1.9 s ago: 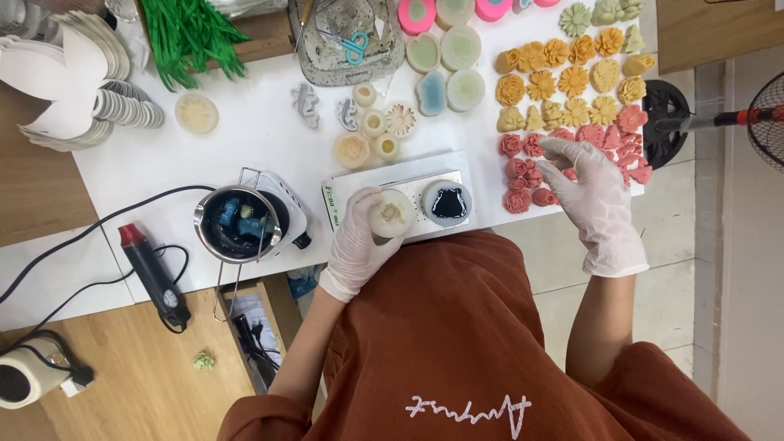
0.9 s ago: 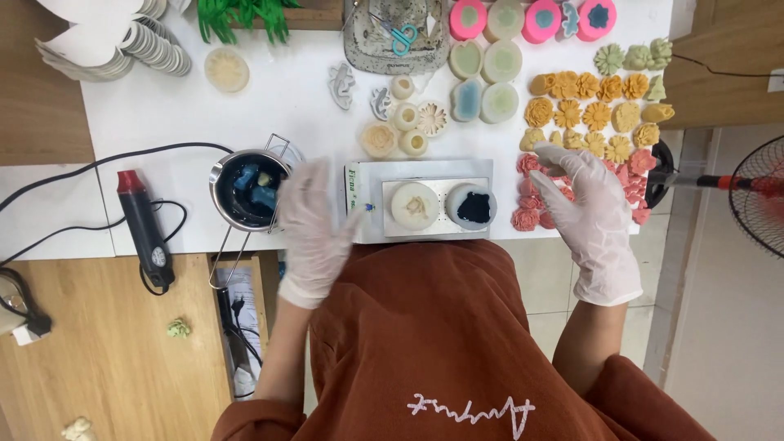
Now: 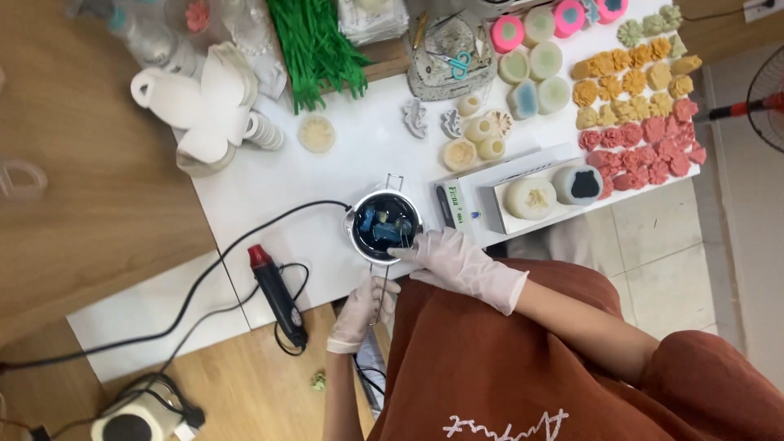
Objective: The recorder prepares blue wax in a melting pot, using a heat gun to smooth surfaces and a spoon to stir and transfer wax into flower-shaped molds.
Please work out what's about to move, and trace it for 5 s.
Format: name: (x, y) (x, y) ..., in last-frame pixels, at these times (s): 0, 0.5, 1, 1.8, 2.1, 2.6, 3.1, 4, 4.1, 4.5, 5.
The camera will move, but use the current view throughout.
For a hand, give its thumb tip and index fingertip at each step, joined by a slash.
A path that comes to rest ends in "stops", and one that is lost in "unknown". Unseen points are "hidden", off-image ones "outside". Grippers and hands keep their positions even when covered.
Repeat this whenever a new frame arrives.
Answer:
steel melting pot with wire handle: (385, 227) (436, 231) (618, 240) (616, 247) (578, 230) (534, 210) (542, 200) (507, 191) (504, 191) (497, 189) (492, 189)
small metal spoon: (403, 238) (446, 252) (650, 248) (632, 277) (574, 249) (557, 235) (562, 220) (568, 205) (570, 206) (572, 209) (582, 210)
left hand: (367, 273)/(398, 293) (388, 281)/(407, 315) (538, 280)/(548, 317) (540, 294)/(552, 324) (509, 283)/(521, 311) (488, 270)/(501, 291) (493, 255)/(509, 283) (463, 244)/(480, 270) (460, 244)/(477, 269) (454, 243)/(473, 268) (450, 243)/(469, 266)
right hand: (414, 273)/(396, 248) (437, 279)/(441, 263) (646, 249)/(650, 230) (627, 282)/(644, 275) (592, 261)/(593, 249) (571, 233)/(573, 226) (594, 210)/(584, 204) (611, 190)/(597, 188) (612, 192)/(601, 190) (606, 198)/(601, 194) (604, 213)/(605, 210)

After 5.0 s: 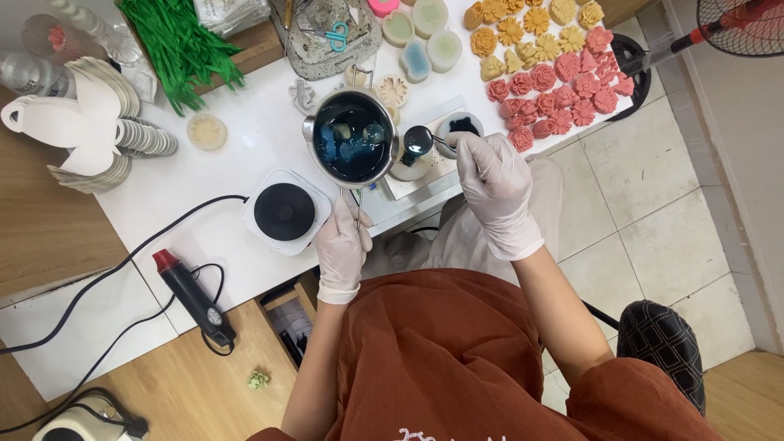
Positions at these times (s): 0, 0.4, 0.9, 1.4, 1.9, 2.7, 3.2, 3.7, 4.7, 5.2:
steel melting pot with wire handle: (353, 136) (355, 135) (368, 137) (382, 135) (380, 133) (363, 135) (362, 135) (364, 133) (374, 130) (373, 131)
small metal spoon: (432, 141) (432, 156) (412, 142) (398, 157) (405, 147) (434, 145) (437, 143) (439, 143) (399, 143) (410, 142)
left hand: (340, 201)/(368, 224) (343, 200)/(370, 224) (353, 201)/(377, 225) (362, 204)/(387, 227) (364, 198)/(388, 223) (347, 197)/(372, 222) (344, 197)/(372, 223) (346, 197)/(373, 223) (358, 198)/(381, 224) (355, 197)/(380, 222)
right hand: (461, 143)/(455, 137) (450, 165)/(441, 158) (456, 129)/(446, 126) (419, 162)/(411, 153) (436, 130)/(426, 129) (470, 127)/(463, 127) (466, 145)/(461, 138) (464, 148)/(459, 142) (419, 149)/(412, 140) (440, 124)/(433, 122)

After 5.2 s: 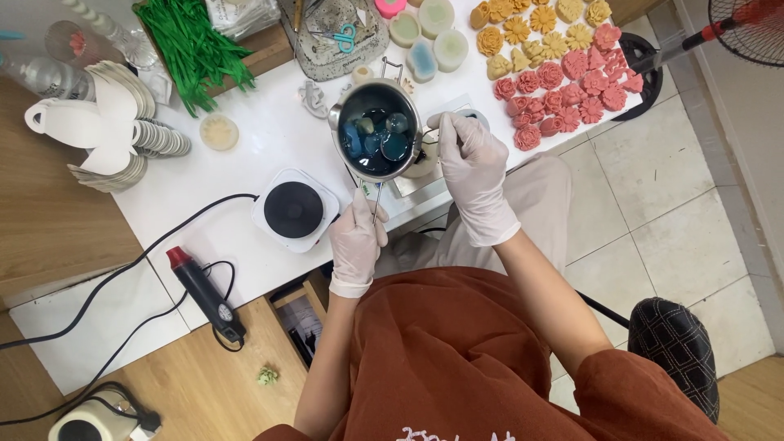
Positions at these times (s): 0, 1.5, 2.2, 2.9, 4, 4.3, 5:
small metal spoon: (413, 138) (437, 145) (399, 143) (402, 140) (437, 135) (439, 134) (421, 131)
right hand: (443, 120)/(436, 119) (459, 153)/(451, 147) (420, 150)/(414, 137) (432, 126)/(424, 123) (471, 134)/(466, 128) (472, 145)/(468, 141) (468, 117)/(460, 114)

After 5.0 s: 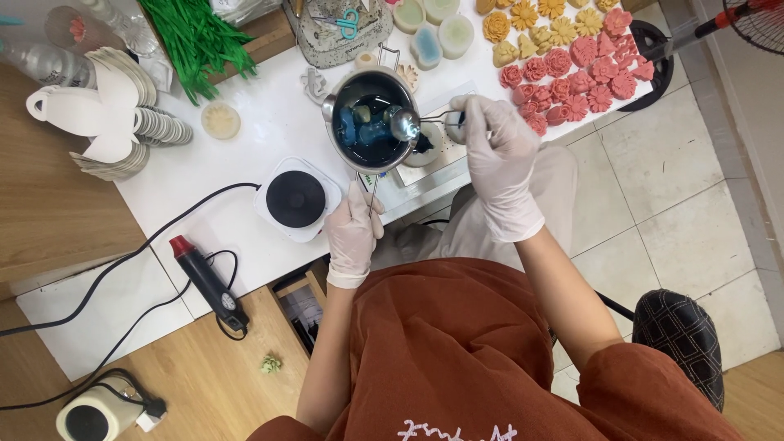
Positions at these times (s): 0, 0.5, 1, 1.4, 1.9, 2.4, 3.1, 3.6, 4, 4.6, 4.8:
small metal spoon: (423, 120) (397, 133) (396, 131) (414, 131) (442, 133) (443, 132) (442, 135) (421, 122) (403, 140) (406, 132) (411, 135)
right hand: (471, 106)/(463, 103) (424, 150)/(415, 137) (426, 120)/(421, 113) (448, 112)/(440, 110) (476, 112)/(474, 110) (470, 118)/(468, 115) (461, 143)/(454, 138) (467, 108)/(459, 103) (427, 152)/(420, 139) (435, 116)/(429, 112) (443, 113)/(437, 111)

